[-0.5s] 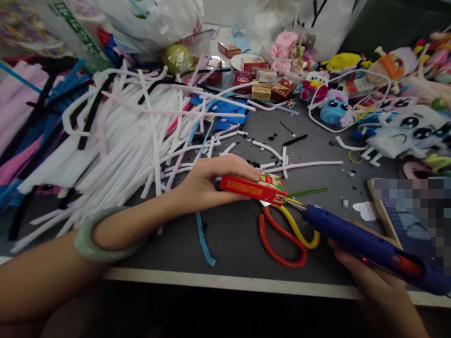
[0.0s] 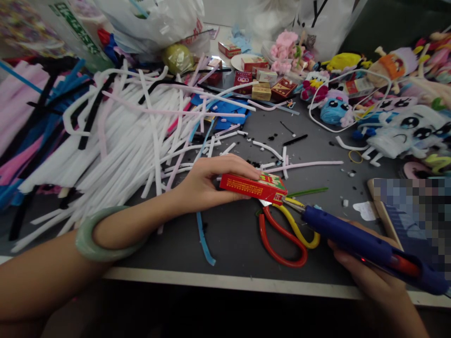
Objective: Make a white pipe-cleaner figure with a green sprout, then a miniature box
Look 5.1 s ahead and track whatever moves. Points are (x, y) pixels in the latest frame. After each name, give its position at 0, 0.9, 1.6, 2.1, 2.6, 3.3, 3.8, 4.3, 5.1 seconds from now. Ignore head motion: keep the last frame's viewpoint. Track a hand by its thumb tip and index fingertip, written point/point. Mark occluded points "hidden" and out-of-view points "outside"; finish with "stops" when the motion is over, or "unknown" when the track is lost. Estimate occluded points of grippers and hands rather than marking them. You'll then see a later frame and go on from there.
small red and yellow carton: (254, 187) (253, 185) (254, 185) (254, 187) (251, 187) (250, 191) (247, 189) (249, 196) (248, 198)
left hand: (250, 197)/(262, 182) (249, 195)/(261, 178) (250, 195)/(260, 177) (251, 197)/(262, 181) (247, 195)/(259, 187) (241, 198)/(251, 188) (239, 197)/(253, 188) (248, 216)/(262, 197) (243, 218)/(259, 181)

